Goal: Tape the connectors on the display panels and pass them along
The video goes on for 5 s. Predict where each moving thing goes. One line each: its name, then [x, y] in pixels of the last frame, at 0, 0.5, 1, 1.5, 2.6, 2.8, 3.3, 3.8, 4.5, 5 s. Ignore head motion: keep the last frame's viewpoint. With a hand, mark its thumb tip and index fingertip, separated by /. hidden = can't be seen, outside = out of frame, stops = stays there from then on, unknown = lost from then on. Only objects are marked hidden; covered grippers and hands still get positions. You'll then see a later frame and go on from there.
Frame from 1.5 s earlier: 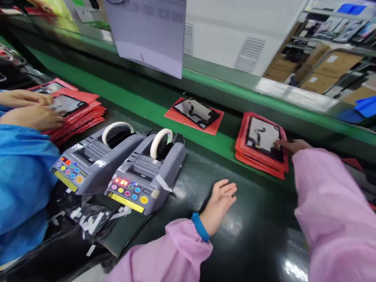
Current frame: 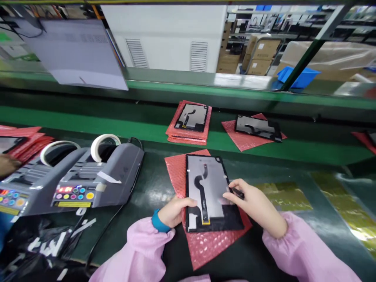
display panel with flex cable: [211, 193] [216, 199] [216, 187] stops
red bubble wrap sheet: [207, 210] [216, 196] [217, 183] [218, 180] stops
black tweezers: [236, 192] [246, 202] [298, 204] [299, 215] [250, 226] [251, 227] [258, 228] [253, 230] [231, 258] [235, 242]
small white tape strip: hidden hidden hidden hidden hidden hidden hidden [85, 216] [183, 225] [206, 232]
small yellow tape piece: hidden hidden hidden [271, 200] [220, 218] stops
right hand: [225, 191]/[230, 186] [239, 198]/[236, 190] [298, 197]/[283, 198] [279, 203]/[285, 212] [232, 215]/[239, 228] [231, 216]/[240, 229] [239, 216]/[245, 225] [254, 238]/[242, 230] [217, 254]/[215, 246] [223, 232]/[220, 234]

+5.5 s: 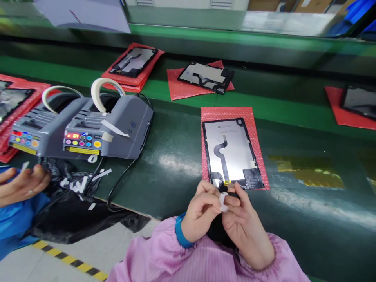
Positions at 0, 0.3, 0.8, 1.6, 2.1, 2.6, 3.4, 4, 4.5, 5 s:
display panel with flex cable: [206, 77] [206, 77] [206, 77] [206, 77] [206, 77] [213, 90] [224, 110] [239, 144] [228, 143] [228, 143]
red bubble wrap sheet: [199, 81] [199, 81] [199, 81] [199, 81] [199, 81] [196, 90] [193, 102] [232, 151] [229, 149] [229, 149]
black tweezers: [264, 203] [274, 203] [255, 158] [232, 143] [232, 121] hidden hidden hidden [329, 164] [319, 180]
small white tape strip: [223, 201] [215, 197] [229, 175] [216, 153] hidden hidden hidden hidden hidden hidden
left hand: [220, 214]/[218, 218] [212, 201]/[213, 205] [215, 182]/[225, 176] [211, 171]/[218, 162] [213, 174]/[219, 164] [189, 134]/[194, 131] [209, 125]/[203, 116] [207, 141]/[204, 145] [220, 157]/[221, 155] [249, 176]/[258, 171]
right hand: [240, 181]/[235, 194] [272, 195]/[256, 195] [231, 167]/[250, 163] [214, 151]/[229, 148] [209, 135]/[224, 123] unknown

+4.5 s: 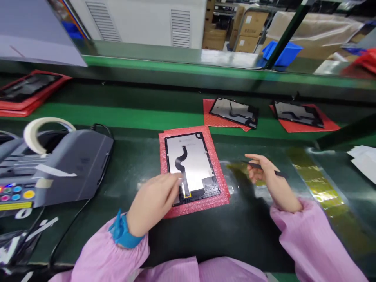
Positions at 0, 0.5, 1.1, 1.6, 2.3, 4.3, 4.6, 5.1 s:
black tweezers: [264, 169] [264, 183] [267, 182] [262, 188] [215, 202] [221, 228] [195, 243] [193, 228]
small white tape strip: hidden hidden hidden hidden hidden [22, 224] [97, 230] [164, 223]
small yellow tape piece: hidden hidden [242, 175] [234, 180] [189, 197] stops
left hand: [178, 182]/[182, 178] [213, 192]/[221, 185] [216, 191]/[221, 186] [206, 183]/[218, 179] [172, 200]/[191, 195] [14, 223]/[14, 231] [82, 237]/[91, 244] [157, 229]/[163, 237]
right hand: [259, 156]/[246, 159] [245, 173]/[254, 182] [247, 172]/[257, 181] [243, 177]/[255, 189] [196, 191]/[206, 204] [215, 229]/[202, 222] [181, 230]/[181, 229] [175, 218]/[181, 228]

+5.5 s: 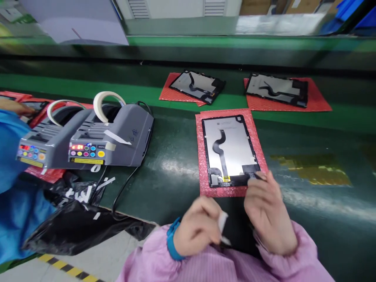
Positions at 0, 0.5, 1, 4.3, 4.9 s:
display panel with flex cable: [197, 86] [197, 86] [197, 86] [269, 132] [231, 141]
red bubble wrap sheet: [187, 89] [187, 89] [187, 89] [228, 151] [229, 149]
black tweezers: [258, 179] [283, 172] [232, 138] [297, 194] [337, 176]
small white tape strip: [223, 222] [234, 173] [213, 149] hidden hidden
left hand: [216, 235]/[218, 241] [211, 185]/[219, 174] [200, 168]/[213, 165] [242, 184]/[244, 179] [237, 220]/[252, 216]
right hand: [264, 177]/[265, 187] [237, 167]/[267, 172] [209, 144]/[227, 137] [295, 164]/[296, 180] [319, 160]/[286, 162]

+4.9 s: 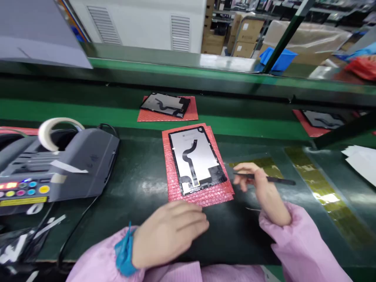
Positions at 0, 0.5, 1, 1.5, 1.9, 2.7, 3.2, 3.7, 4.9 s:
black tweezers: [264, 179] [262, 174] [252, 182] [222, 184] [221, 185] [225, 186] [225, 202] [216, 217] [204, 202]
small white tape strip: hidden hidden hidden hidden hidden hidden [25, 219] [20, 221] [175, 210]
small yellow tape piece: hidden [241, 167] [225, 179] [198, 185] [198, 185] [201, 188] stops
left hand: [198, 235]/[213, 228] [190, 193]/[203, 186] [186, 190]/[200, 180] [186, 191]/[198, 184] [186, 191]/[197, 185] [191, 194]/[199, 189] [76, 210]/[92, 208] [34, 214]/[19, 230] [172, 222]/[176, 225]
right hand: [252, 169]/[236, 172] [245, 167]/[251, 174] [236, 174]/[243, 183] [204, 178]/[212, 188] [203, 179]/[211, 189] [206, 179]/[213, 186] [214, 199]/[210, 205] [201, 206]/[197, 216] [196, 185]/[196, 205]

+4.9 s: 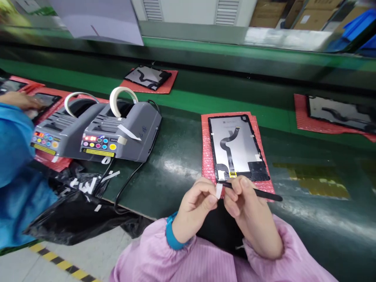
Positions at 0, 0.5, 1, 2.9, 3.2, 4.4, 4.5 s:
display panel with flex cable: [147, 77] [147, 77] [147, 77] [100, 58] [181, 78] [292, 142] [299, 149]
display panel with flex cable: [342, 114] [342, 114] [342, 114] [342, 114] [342, 114] outside outside
red bubble wrap sheet: [149, 81] [149, 81] [149, 81] [99, 63] [178, 86] [284, 166] [290, 176]
red bubble wrap sheet: [332, 118] [332, 118] [332, 118] [332, 118] [332, 118] outside outside
black tweezers: [253, 191] [279, 194] [242, 134] [161, 78] [243, 126] outside hidden
small white tape strip: [219, 190] [229, 181] [222, 146] hidden hidden hidden hidden
left hand: [216, 200]/[216, 204] [223, 190]/[232, 182] [212, 165]/[223, 164] [177, 129]/[184, 121] [195, 110]/[199, 111] [234, 158]/[230, 145] [239, 163]/[235, 151]
right hand: [246, 172]/[239, 192] [238, 175]/[269, 186] [219, 140]/[236, 135] [162, 80]/[156, 77] [231, 126]/[237, 122] [372, 215]/outside [334, 185]/[355, 190]

